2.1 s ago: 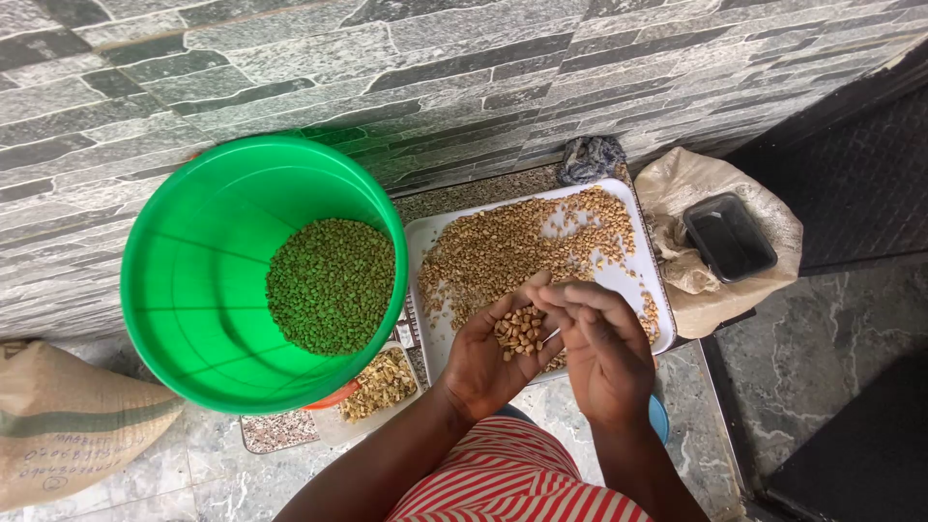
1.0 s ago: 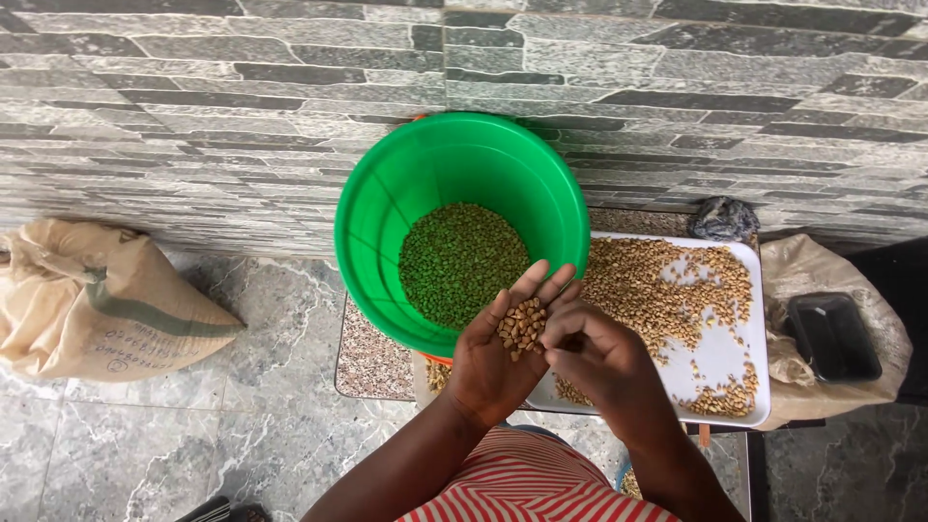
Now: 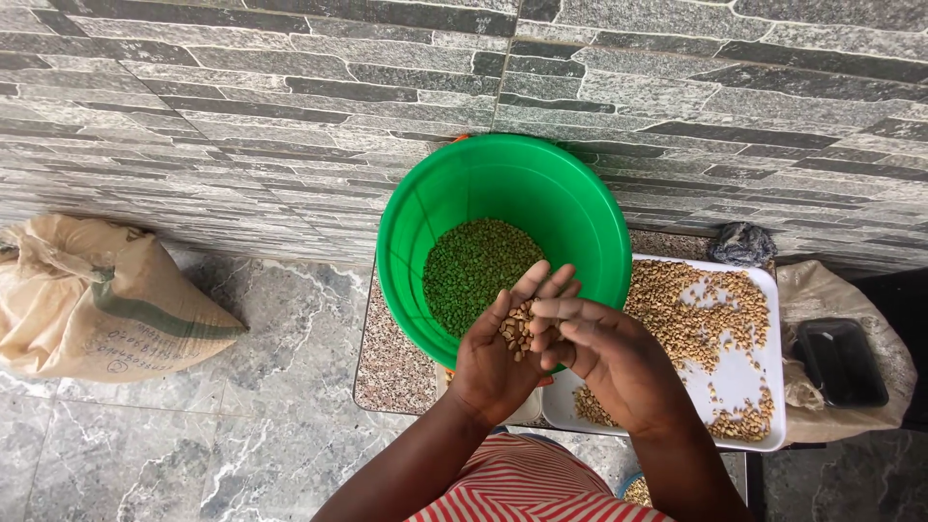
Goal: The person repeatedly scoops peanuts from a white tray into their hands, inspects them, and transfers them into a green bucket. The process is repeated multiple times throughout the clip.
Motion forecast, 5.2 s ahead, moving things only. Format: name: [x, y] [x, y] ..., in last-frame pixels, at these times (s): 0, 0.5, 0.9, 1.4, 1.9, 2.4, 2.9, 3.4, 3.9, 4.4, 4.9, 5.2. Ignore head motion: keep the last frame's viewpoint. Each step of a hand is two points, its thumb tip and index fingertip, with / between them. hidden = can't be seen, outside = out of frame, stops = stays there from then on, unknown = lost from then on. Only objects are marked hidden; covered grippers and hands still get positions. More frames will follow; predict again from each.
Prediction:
left hand: [498, 288]/[544, 264] [499, 283]/[543, 259] [495, 278]/[541, 256] [486, 280]/[533, 250] [485, 279]/[530, 247] [487, 279]/[531, 249] [494, 283]/[537, 247] stops
right hand: [577, 322]/[546, 310] [507, 347]/[516, 338] [590, 293]/[583, 295] [528, 349]/[518, 314] [536, 345]/[527, 328] [525, 324]/[526, 309] [554, 338]/[541, 335] [534, 316]/[524, 294] [528, 331]/[521, 314] [535, 332]/[517, 309] [545, 325]/[541, 308] [525, 340]/[518, 321]

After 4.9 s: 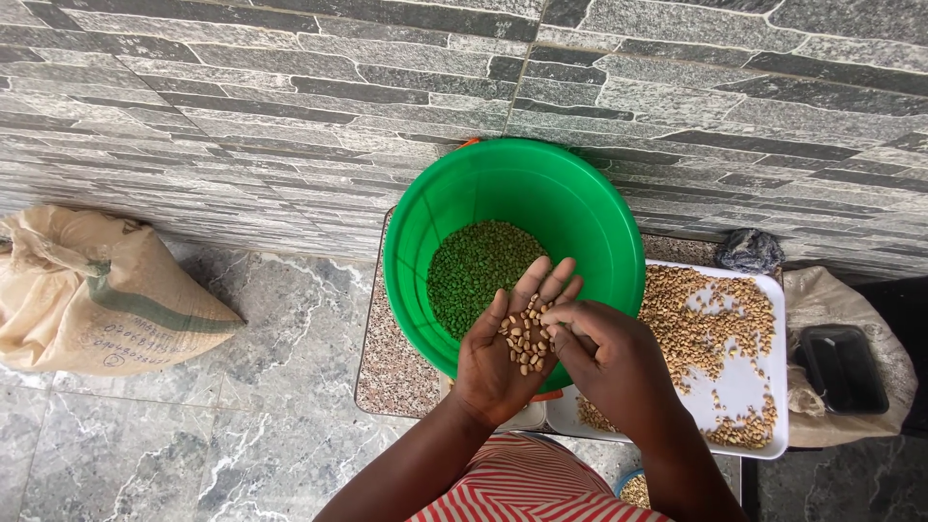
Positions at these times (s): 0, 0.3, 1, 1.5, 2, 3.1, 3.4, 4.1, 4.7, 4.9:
right hand: [553, 335]/[549, 317] [532, 350]/[525, 330] [593, 317]/[582, 306] [541, 335]/[544, 321] [603, 297]/[589, 300] [597, 294]/[590, 296] [590, 330]/[566, 324] [570, 351]/[563, 343] [543, 368]/[527, 350] [551, 340]/[538, 301]

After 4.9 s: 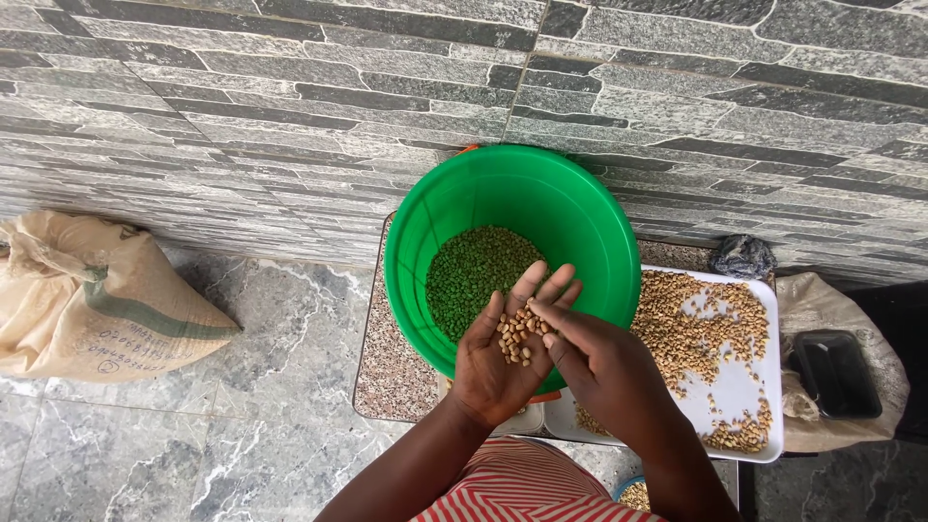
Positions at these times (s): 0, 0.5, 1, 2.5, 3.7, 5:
handful of tan peanuts: [521, 334] [520, 338] [522, 338] [409, 454] [426, 405] hidden
left hand: [494, 290]/[544, 264] [493, 288]/[545, 261] [494, 288]/[547, 262] [414, 415]/[454, 414] [412, 365]/[449, 333] [640, 405]/[653, 406]
right hand: [548, 341]/[535, 303] [563, 344]/[544, 315] [570, 345]/[563, 330] [606, 400]/[594, 397] [565, 391]/[555, 390] [613, 322]/[618, 328]

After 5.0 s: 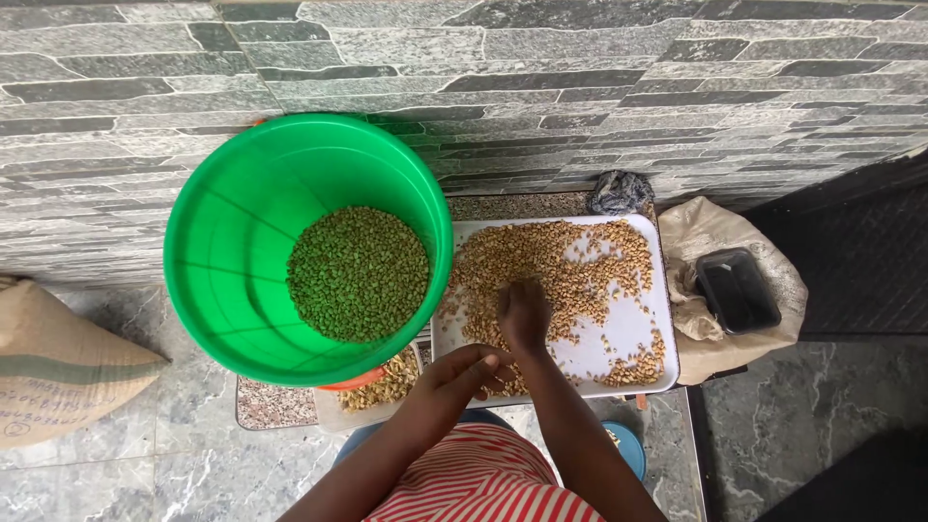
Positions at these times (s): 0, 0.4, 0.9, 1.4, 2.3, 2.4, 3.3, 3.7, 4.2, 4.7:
handful of tan peanuts: hidden [561, 306] [567, 314] [479, 317] [244, 373] [261, 370] [268, 332] stops
left hand: [490, 362]/[512, 361] [489, 351]/[512, 356] [490, 360]/[516, 365] [327, 334]/[373, 304] [214, 324]/[279, 282] [240, 325]/[298, 283] [231, 285]/[283, 241] [234, 281]/[277, 236] [236, 279]/[287, 235] [233, 281]/[288, 238]
right hand: [506, 287]/[513, 292] [570, 283]/[562, 286] [580, 296]/[566, 295] [503, 286]/[492, 292] [284, 348]/[271, 328] [283, 351]/[254, 319] [332, 281]/[321, 271] [286, 363]/[255, 318] [306, 323]/[298, 311] [358, 277]/[353, 266]

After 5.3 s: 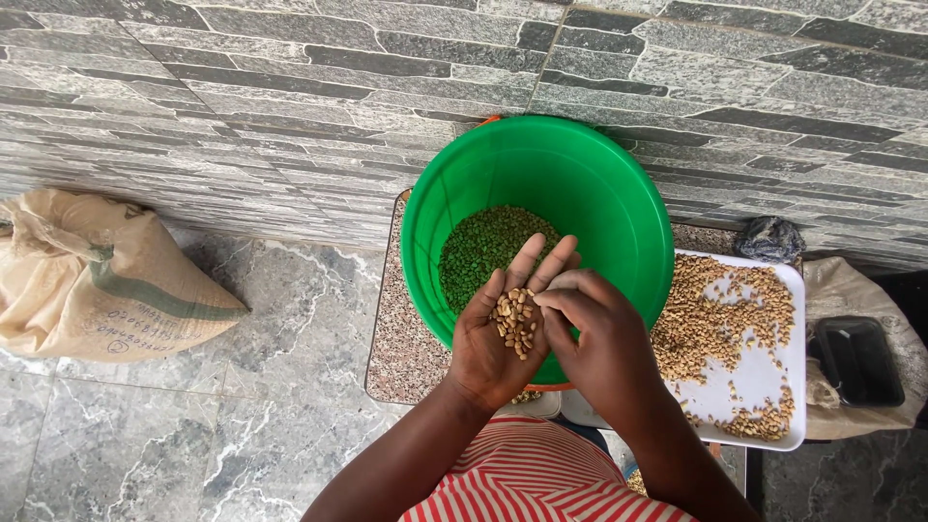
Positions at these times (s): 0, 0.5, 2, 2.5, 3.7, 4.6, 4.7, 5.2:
right hand: [541, 316]/[538, 293] [562, 305]/[559, 276] [538, 315]/[531, 293] [568, 312]/[565, 289] [540, 321]/[537, 303] [531, 316]/[525, 286] [535, 313]/[532, 292] [610, 288]/[614, 257]

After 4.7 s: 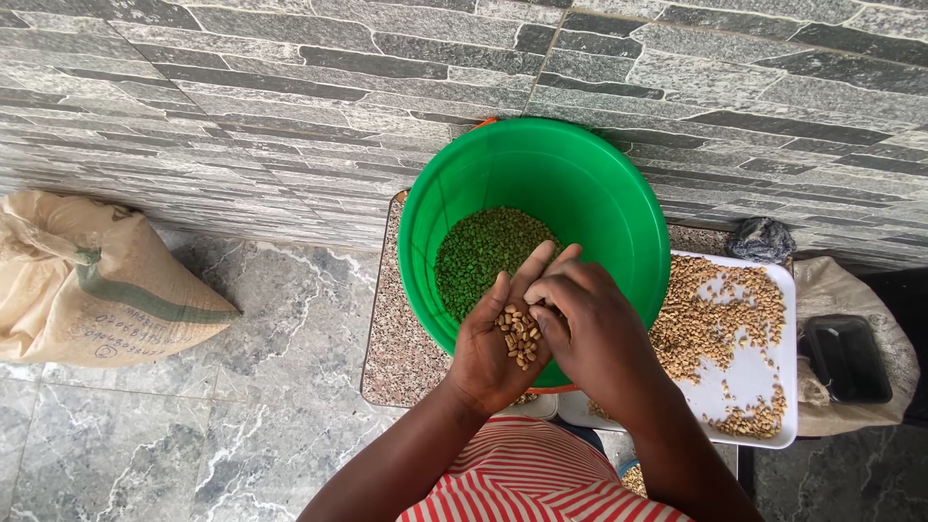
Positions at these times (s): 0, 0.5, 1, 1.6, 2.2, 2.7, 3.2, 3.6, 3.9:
right hand: [535, 315]/[532, 294] [608, 289]/[613, 258] [522, 337]/[520, 316] [596, 297]/[591, 281] [557, 292]/[539, 284] [544, 301]/[543, 285] [562, 288]/[549, 274] [560, 300]/[553, 277] [555, 306]/[553, 289]

